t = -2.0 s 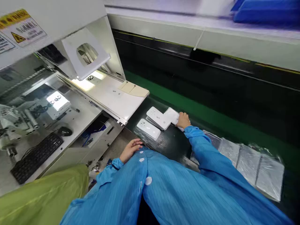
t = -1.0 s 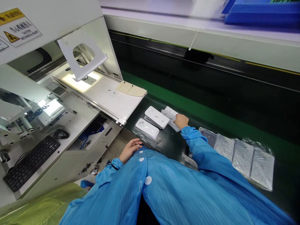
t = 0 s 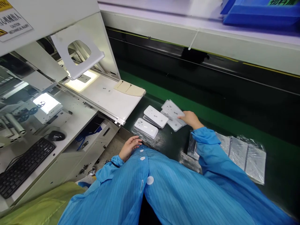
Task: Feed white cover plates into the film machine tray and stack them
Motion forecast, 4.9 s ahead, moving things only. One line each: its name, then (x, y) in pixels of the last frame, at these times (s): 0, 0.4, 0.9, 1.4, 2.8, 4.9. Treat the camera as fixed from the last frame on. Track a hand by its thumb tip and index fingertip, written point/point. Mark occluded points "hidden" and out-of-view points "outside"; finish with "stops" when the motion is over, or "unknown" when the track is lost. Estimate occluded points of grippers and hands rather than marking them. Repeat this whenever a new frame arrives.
bunch of white cover plates: (174, 111) (135, 147) (118, 141) (112, 134) (109, 124) (148, 145)
white cover plate: (156, 116) (156, 116) (154, 114) (129, 102) (121, 96) (108, 91)
clear plastic sleeves: (174, 111) (135, 147) (118, 138) (112, 132) (109, 122) (151, 140)
left hand: (138, 139)/(139, 136) (138, 142)/(147, 142) (114, 140)/(126, 130) (107, 134)/(119, 125) (105, 125)/(117, 118) (140, 162)/(163, 147)
right hand: (178, 117)/(179, 117) (143, 139)/(142, 136) (156, 123)/(156, 118) (136, 105)/(134, 103) (117, 106)/(117, 103) (169, 144)/(159, 147)

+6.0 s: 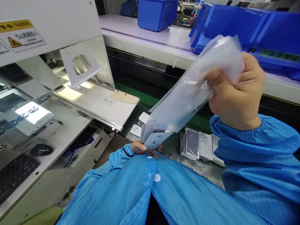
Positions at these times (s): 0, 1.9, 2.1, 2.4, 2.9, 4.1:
bunch of white cover plates: (156, 136) (193, 154) (192, 155) (192, 154) (169, 146) (122, 129)
clear plastic sleeves: (197, 84) hidden (227, 198) hidden hidden hidden
left hand: (145, 149)/(160, 144) (196, 170)/(194, 167) (193, 170)/(196, 168) (186, 167)/(197, 167) (160, 152)/(170, 151) (124, 125)/(122, 122)

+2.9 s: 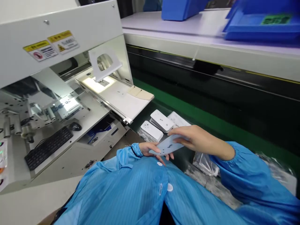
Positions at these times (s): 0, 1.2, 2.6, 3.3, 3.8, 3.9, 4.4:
bunch of white cover plates: (168, 146) (128, 121) (115, 119) (115, 119) (131, 119) (137, 123) (149, 128)
white cover plate: hidden (136, 118) (128, 98) (124, 93) stops
left hand: (157, 149)/(170, 152) (131, 118)/(131, 116) (118, 118)/(121, 119) (117, 118)/(122, 119) (135, 125)/(137, 125) (139, 129)/(141, 127) (140, 137)/(140, 130)
right hand: (176, 140)/(168, 134) (140, 118)/(144, 117) (127, 110)/(130, 105) (125, 109)/(128, 104) (134, 130)/(136, 122) (142, 134)/(144, 126) (153, 137)/(154, 131)

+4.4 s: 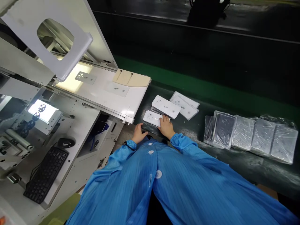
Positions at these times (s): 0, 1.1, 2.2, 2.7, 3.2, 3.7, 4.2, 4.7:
bunch of white cover plates: (186, 100) (199, 105) (136, 141) (136, 138) (134, 136) (133, 132) (131, 129) (126, 129)
glossy cover plate: (166, 106) (166, 106) (165, 105) (166, 103) (166, 104) (159, 105) (152, 102) (137, 98)
clear plastic sleeves: (186, 100) (199, 105) (134, 139) (134, 135) (132, 134) (132, 130) (130, 126) (126, 126)
left hand: (147, 132)/(145, 124) (157, 131)/(154, 126) (143, 159)/(147, 135) (141, 155)/(146, 133) (138, 151)/(144, 131) (137, 148)/(142, 128) (134, 144)/(139, 126) (128, 142)/(134, 126)
right hand: (160, 127)/(160, 120) (206, 103)/(211, 104) (167, 115)/(166, 108) (174, 106)/(173, 105) (172, 105)/(173, 105) (163, 106)/(164, 105) (156, 102)/(157, 101) (143, 99)/(142, 97)

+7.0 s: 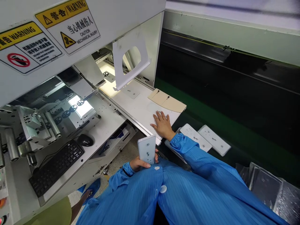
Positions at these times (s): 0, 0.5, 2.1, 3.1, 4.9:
bunch of white cover plates: (147, 151) (152, 148) (235, 214) (234, 201) hidden
clear plastic sleeves: (147, 148) (152, 146) (247, 214) hidden outside
left hand: (149, 168)/(157, 150) (153, 166)/(162, 150) (200, 218)/(223, 207) (215, 220)/(242, 216) unknown
right hand: (151, 123)/(153, 115) (158, 134)/(154, 130) outside unknown

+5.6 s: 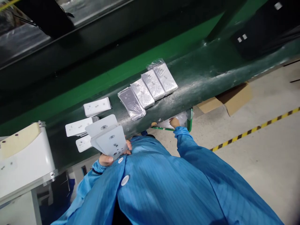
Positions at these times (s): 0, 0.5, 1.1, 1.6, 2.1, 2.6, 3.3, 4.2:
bunch of white cover plates: hidden (110, 137) (62, 180) (35, 182) (46, 175) (33, 191) (35, 195) (37, 193)
clear plastic sleeves: (175, 120) (149, 141) hidden hidden hidden hidden hidden hidden
white cover plate: hidden hidden hidden hidden (43, 171) (33, 175) (35, 152) (24, 158)
right hand: (168, 119)/(170, 117) (136, 126)/(133, 112) (57, 169)/(41, 195) (53, 182)/(33, 168) (42, 167)/(53, 158) (40, 177)/(31, 170) (38, 159)/(33, 152) (32, 172)/(30, 159)

